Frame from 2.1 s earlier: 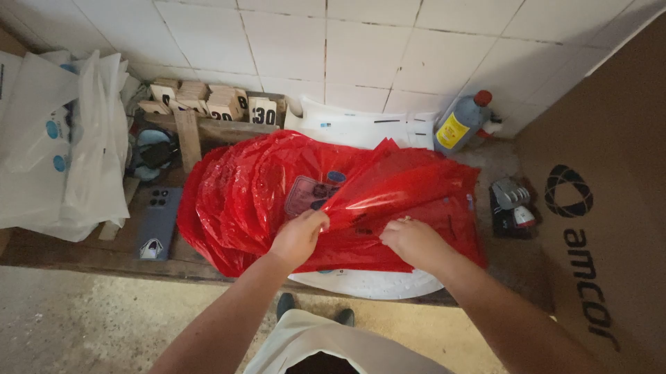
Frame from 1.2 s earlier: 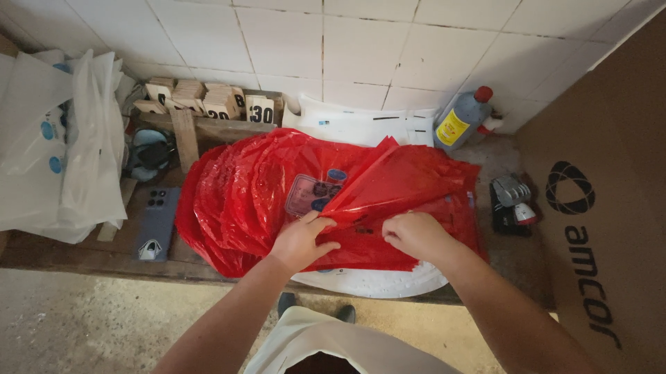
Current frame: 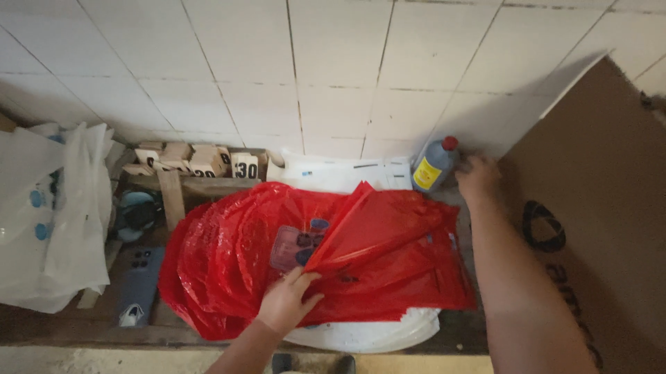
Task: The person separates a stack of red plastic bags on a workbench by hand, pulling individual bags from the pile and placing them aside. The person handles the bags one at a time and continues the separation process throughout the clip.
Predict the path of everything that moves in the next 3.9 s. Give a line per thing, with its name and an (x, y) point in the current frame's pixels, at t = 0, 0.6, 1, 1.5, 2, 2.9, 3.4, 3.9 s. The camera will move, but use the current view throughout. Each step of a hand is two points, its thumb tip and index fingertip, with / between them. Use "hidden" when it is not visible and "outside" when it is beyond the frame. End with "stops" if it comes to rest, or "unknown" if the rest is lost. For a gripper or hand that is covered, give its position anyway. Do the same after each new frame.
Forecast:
small white cotton wad: (464, 165) (478, 168) (445, 195) (348, 280) hidden hidden hidden (475, 267)
right hand: (459, 172)/(468, 159) (484, 165)/(480, 154) (430, 203)/(430, 195) (348, 283)/(345, 278) (370, 284)/(369, 285) (373, 280)/(375, 283) (372, 279)/(370, 282) (471, 267)/(475, 266)

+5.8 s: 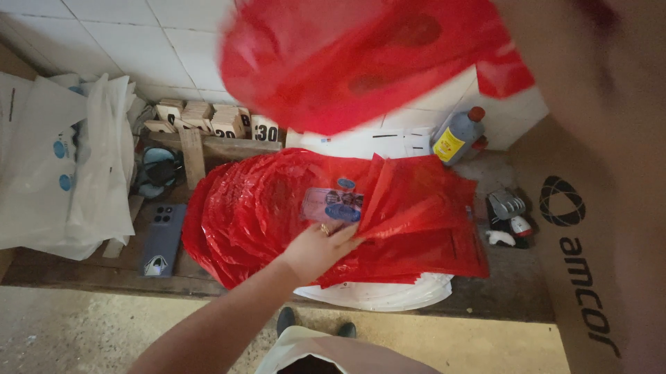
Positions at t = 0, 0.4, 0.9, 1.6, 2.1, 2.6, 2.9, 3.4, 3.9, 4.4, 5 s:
stack of red plastic bags: (359, 216) (344, 239) (357, 227) (349, 152) (359, 225) (363, 223) (363, 222) (363, 219) stops
red plastic bag with pink label: (369, 57) (336, 148) (341, 183) (340, 111) (364, 206) (372, 197) (376, 198) (371, 197) (372, 196) (367, 194) (363, 192)
left hand: (337, 248)/(363, 239) (343, 236)/(365, 228) (352, 235)/(367, 228) (335, 135)/(338, 134) (322, 237)/(330, 230) (328, 232)/(344, 220) (336, 233)/(346, 228) (348, 245)/(349, 233) (351, 246)/(353, 234) (333, 232)/(346, 223) (336, 232)/(341, 228)
right hand: (558, 36)/(571, 48) (343, 196)/(341, 195) (363, 242)/(357, 219) (423, 161)/(435, 134) (417, 235)/(408, 216) (384, 271)/(379, 255) (384, 257)/(379, 254) (389, 242)/(386, 236) (381, 253)/(386, 249) (382, 254)/(382, 254) (378, 258)/(373, 247)

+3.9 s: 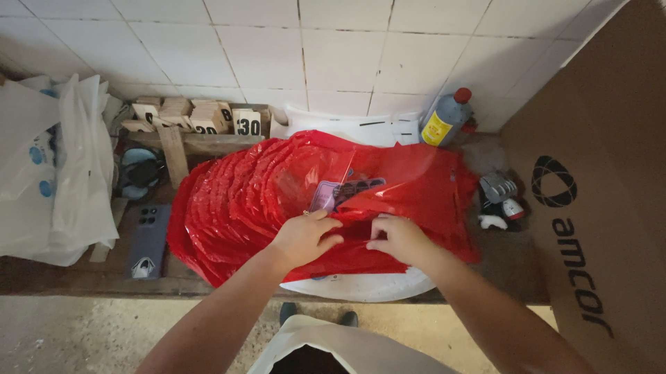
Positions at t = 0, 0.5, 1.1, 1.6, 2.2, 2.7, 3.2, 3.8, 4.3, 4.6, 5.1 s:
small white cotton wad: (492, 221) (492, 221) (492, 221) (492, 221) (492, 221) (492, 221) (492, 221) (487, 218) (375, 238) hidden hidden
stack of red plastic bags: (349, 210) (349, 210) (348, 208) (346, 208) (346, 207) (346, 206) (347, 205) (350, 208) (344, 205) (342, 198) (338, 190)
red plastic bag with pink label: (356, 187) (352, 184) (347, 183) (346, 183) (346, 181) (345, 180) (340, 177) (342, 176) (337, 177) (333, 173) (328, 165)
left hand: (337, 239)/(339, 227) (319, 225)/(332, 215) (322, 225)/(327, 221) (332, 245)/(331, 229) (319, 224)/(324, 220) (321, 225)/(324, 221) (312, 221)/(321, 221) (324, 246)/(327, 218) (320, 250)/(326, 215) (318, 247)/(323, 211) (316, 247)/(321, 211)
right hand: (369, 244)/(374, 240) (371, 245)/(371, 244) (366, 249)/(361, 239) (368, 231)/(368, 231) (366, 244)/(363, 231) (368, 251)/(368, 235) (370, 245)/(372, 247) (479, 225)/(478, 208) (379, 240)/(375, 232) (333, 243)/(331, 241) (352, 242)/(349, 244)

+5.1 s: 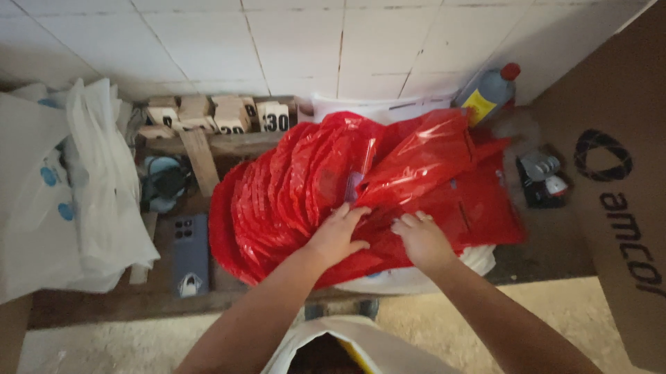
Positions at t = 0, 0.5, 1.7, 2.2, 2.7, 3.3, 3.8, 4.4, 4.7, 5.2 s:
stack of red plastic bags: (385, 189) (391, 194) (385, 199) (393, 197) (398, 187) (392, 201) (395, 213) stops
red plastic bag with pink label: (373, 164) (376, 169) (375, 169) (388, 161) (382, 142) hidden hidden hidden hidden hidden
red plastic bag with pink label: hidden hidden hidden hidden (380, 218) (382, 191) (478, 72) (389, 190) stops
left hand: (369, 249)/(369, 212) (368, 250)/(368, 214) (372, 251)/(373, 214) (355, 220)/(378, 200) (364, 177)/(387, 163) (366, 174)/(385, 169) (355, 259)/(389, 248) (362, 253)/(382, 239) (368, 242)/(390, 215) (356, 230)/(350, 221)
right hand: (399, 238)/(396, 241) (383, 235)/(381, 242) (430, 229)/(429, 230) (423, 247)/(423, 232) (369, 258)/(361, 244) (412, 176)/(414, 166) (469, 104)/(475, 87) (406, 236)/(399, 230) (416, 227)/(409, 220) (425, 259)/(421, 245)

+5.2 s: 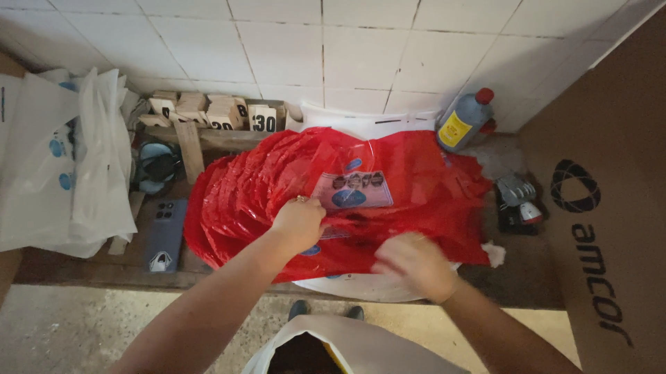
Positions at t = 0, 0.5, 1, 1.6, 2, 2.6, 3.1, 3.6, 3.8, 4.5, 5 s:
stack of red plastic bags: (364, 218) (359, 216) (359, 209) stops
red plastic bag with pink label: (362, 189) (360, 186) (358, 178) stops
left hand: (324, 227)/(320, 219) (331, 234)/(337, 226) (332, 223)/(332, 215) (326, 226)/(327, 217) (339, 245)/(331, 218) (341, 250)/(332, 219) (349, 250)/(330, 223) (333, 226)/(328, 221) (336, 228)/(329, 221) (338, 222)/(329, 220) (333, 226)/(328, 219)
right hand: (383, 262)/(380, 247) (371, 232)/(372, 229) (376, 246)/(375, 242) (380, 243)/(383, 230) (394, 228)/(392, 224) (391, 234)/(390, 223) (390, 231)/(390, 223) (386, 256)/(386, 242) (385, 243)/(386, 241) (388, 235)/(389, 233) (389, 250)/(391, 239)

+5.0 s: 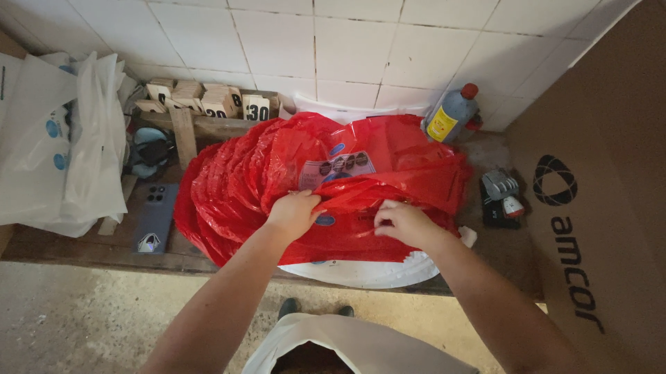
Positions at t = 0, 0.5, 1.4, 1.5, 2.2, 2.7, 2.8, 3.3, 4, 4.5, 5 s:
left hand: (321, 212)/(316, 206) (324, 217)/(318, 205) (324, 223)/(319, 209) (322, 219)/(318, 208) (324, 219)/(319, 208) (323, 218)/(319, 207) (330, 225)/(320, 207) (323, 212)/(317, 206) (333, 238)/(321, 208) (330, 222)/(317, 207) (326, 224)/(317, 208)
right hand: (374, 236)/(377, 226) (373, 239)/(375, 227) (374, 237)/(376, 221) (374, 248)/(375, 230) (374, 220)/(375, 218) (371, 226)/(372, 224) (372, 216)/(373, 217) (374, 221)/(377, 219) (377, 211)/(376, 211) (381, 209)/(379, 204) (377, 213)/(376, 211)

